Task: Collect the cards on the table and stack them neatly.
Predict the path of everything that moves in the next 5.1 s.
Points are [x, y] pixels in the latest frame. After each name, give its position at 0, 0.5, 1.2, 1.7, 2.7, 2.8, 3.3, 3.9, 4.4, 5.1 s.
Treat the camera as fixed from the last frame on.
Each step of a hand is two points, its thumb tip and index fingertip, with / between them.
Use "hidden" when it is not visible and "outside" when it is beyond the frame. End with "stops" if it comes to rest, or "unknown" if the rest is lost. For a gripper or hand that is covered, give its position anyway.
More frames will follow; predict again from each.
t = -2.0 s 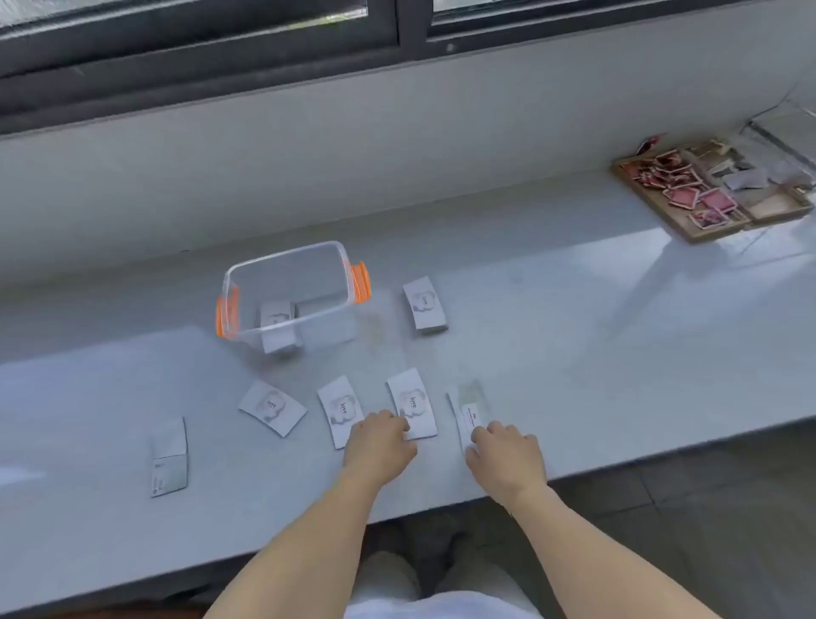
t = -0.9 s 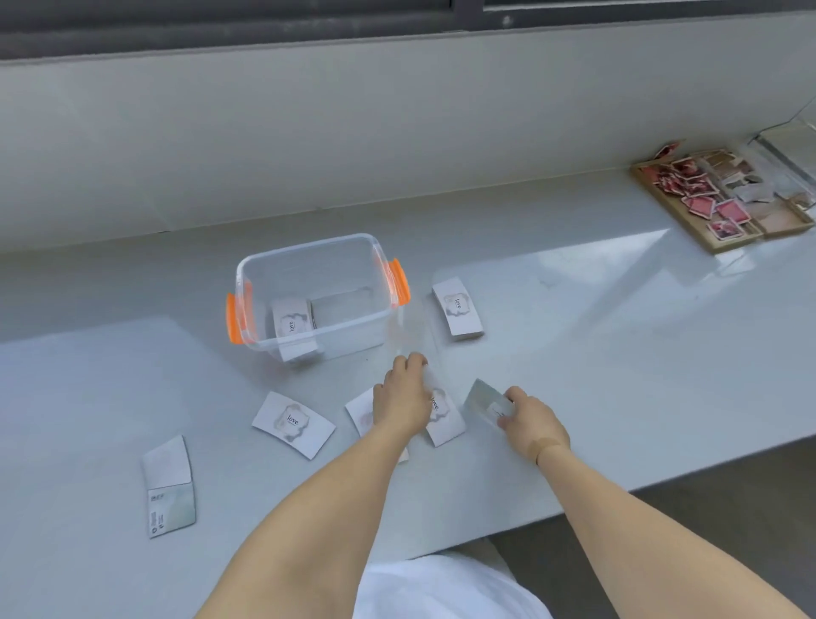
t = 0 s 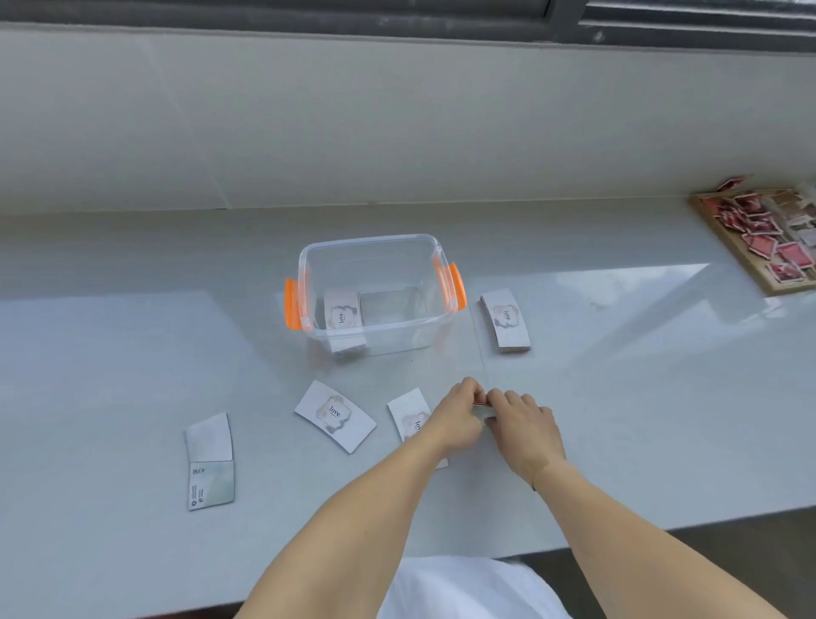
white card with cloud emblem: [414, 424] [423, 437] [422, 390] hidden hidden hidden hidden hidden hidden hidden
white card with cloud emblem: [335, 416] [335, 416] [335, 416] [335, 416] [335, 416] [335, 416] [346, 423] [415, 393] [463, 398] hidden
left hand: [464, 420]/[480, 405] [415, 438]/[431, 407] [381, 398]/[409, 381] [454, 429]/[471, 402] [415, 424]/[429, 395] [369, 428]/[394, 393] [343, 430]/[346, 401] [404, 386]/[417, 376] [428, 398]/[465, 385] [489, 403]/[511, 362]
right hand: [493, 410]/[491, 404] [491, 414]/[485, 407] [473, 433]/[482, 403] [468, 440]/[485, 394] [469, 441]/[481, 407] [469, 439]/[479, 404] [468, 432]/[480, 394] [466, 435]/[481, 395] [465, 438]/[485, 388] [472, 438]/[483, 406]

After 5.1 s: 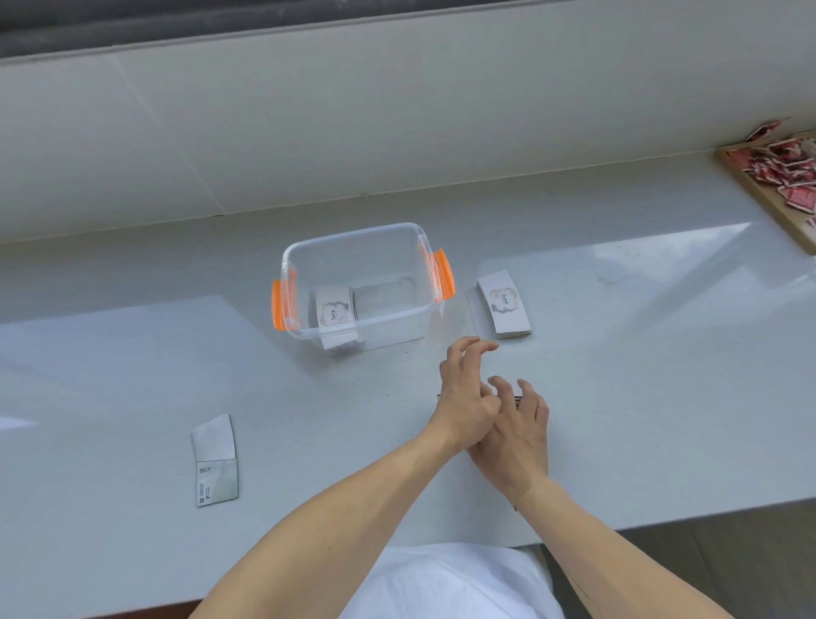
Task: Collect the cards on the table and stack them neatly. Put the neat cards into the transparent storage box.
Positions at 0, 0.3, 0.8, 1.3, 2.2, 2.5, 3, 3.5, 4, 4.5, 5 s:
pale green card with white label: [478, 405] [481, 405] [474, 406] [472, 405] [473, 402] [465, 406] [467, 417] [462, 420] [465, 420] [464, 415] [511, 357]
white and green printed card: [216, 459] [216, 459] [216, 459] [216, 459] [209, 492] [225, 470] [390, 395] hidden hidden hidden hidden
left hand: [479, 393]/[501, 350] [475, 386]/[467, 360] [423, 404]/[428, 378] [257, 481]/[285, 412] [208, 518]/[245, 437] [240, 439]/[251, 418] [374, 383]/[380, 376] [442, 434]/[450, 410] [460, 449]/[466, 399] [448, 420]/[451, 406] [497, 365]/[486, 346]
right hand: [469, 429]/[480, 396] [465, 430]/[484, 402] [469, 431]/[483, 399] [469, 430]/[482, 398] [468, 424]/[482, 392] [461, 427]/[477, 400] [468, 432]/[475, 404] [469, 434]/[474, 391] [472, 433]/[484, 412] [478, 425]/[475, 403] [518, 365]/[522, 352]

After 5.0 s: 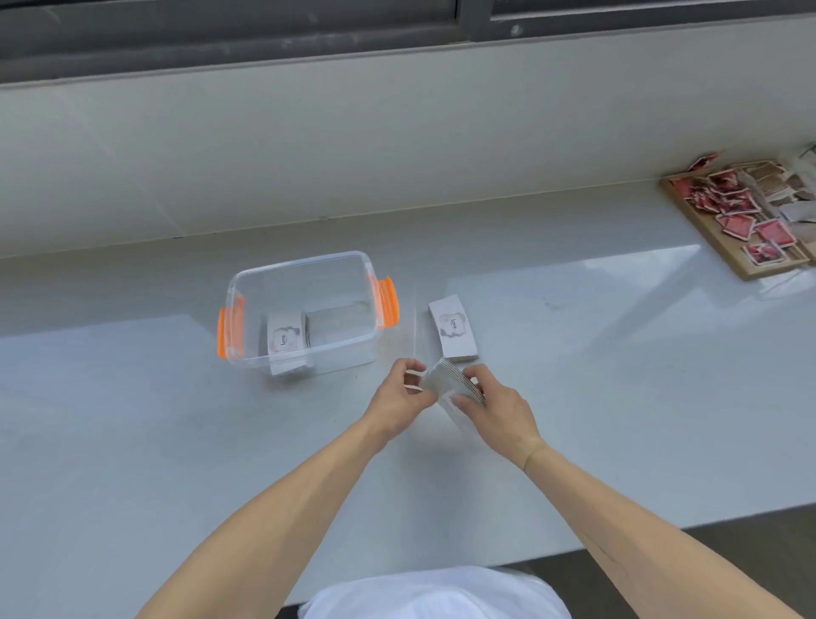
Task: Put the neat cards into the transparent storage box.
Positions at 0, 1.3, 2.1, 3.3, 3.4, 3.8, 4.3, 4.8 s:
pale green card with white label: [451, 383] [450, 319] [454, 356] [305, 452] [307, 450] [299, 453] stops
small stack of white cards: [453, 328] [458, 341] [465, 356] hidden hidden hidden hidden hidden
left hand: [437, 391]/[429, 372] [443, 321]/[434, 323] [452, 372]/[461, 369] [292, 456]/[290, 417] [294, 456]/[289, 416] [260, 479]/[238, 419] [272, 482]/[268, 422] [271, 463]/[262, 409]
right hand: [457, 392]/[462, 378] [459, 314]/[474, 305] [455, 361]/[468, 342] [326, 461]/[308, 438] [322, 463]/[313, 438] [315, 461]/[309, 432] [325, 462]/[309, 432] [330, 461]/[311, 434]

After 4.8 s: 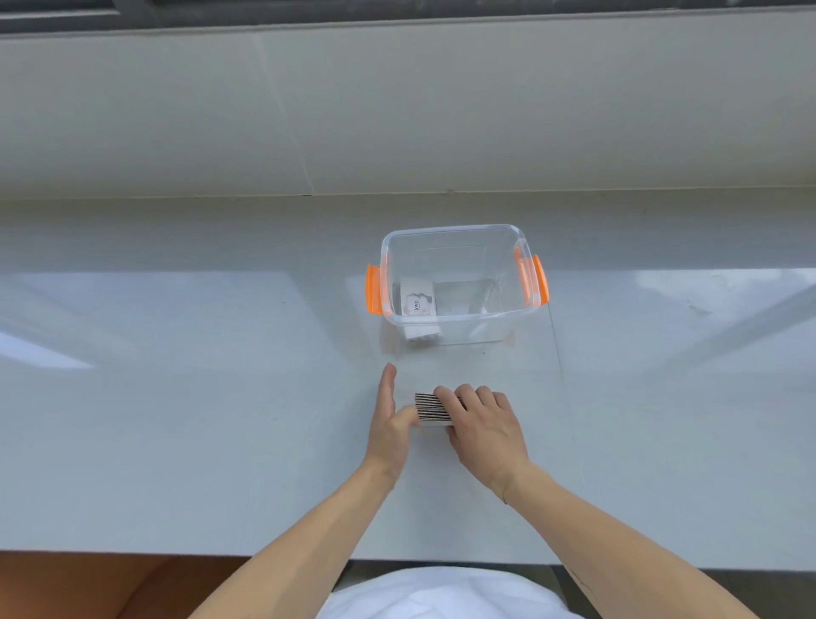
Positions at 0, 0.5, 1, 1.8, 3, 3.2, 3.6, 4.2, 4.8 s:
pale green card with white label: [436, 416] [444, 416] [464, 419] [466, 421] [448, 423] [449, 424] [450, 404] [493, 327] [477, 258]
left hand: [421, 421]/[402, 369] [443, 434]/[426, 373] [433, 430]/[436, 402] [430, 422]/[433, 396] [424, 426]/[433, 403] [422, 427]/[431, 404] [437, 419]/[426, 381] [487, 341]/[478, 327] [474, 266]/[462, 264]
right hand: [462, 431]/[445, 401] [468, 432]/[449, 402] [477, 433]/[493, 377] [469, 455]/[501, 396] [463, 434]/[462, 408] [457, 438]/[457, 405] [456, 423]/[461, 393] [498, 329]/[501, 314] [515, 248]/[521, 232]

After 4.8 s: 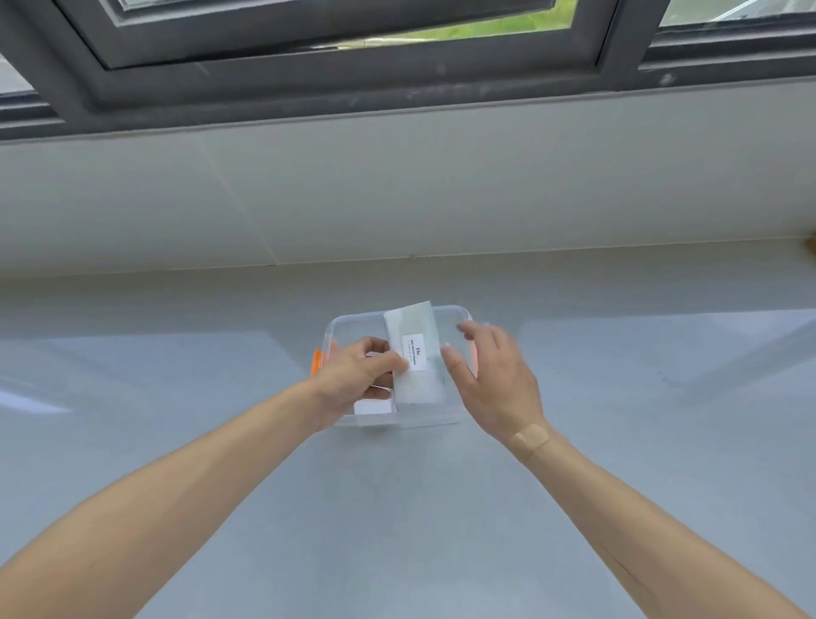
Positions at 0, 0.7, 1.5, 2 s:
pale green card with white label: [414, 352] [441, 377] stops
left hand: [408, 365]/[402, 356] [435, 386]/[434, 385] [439, 386]/[434, 387] [443, 381]/[429, 393]
right hand: [447, 347]/[459, 323] [463, 346]/[469, 310] stops

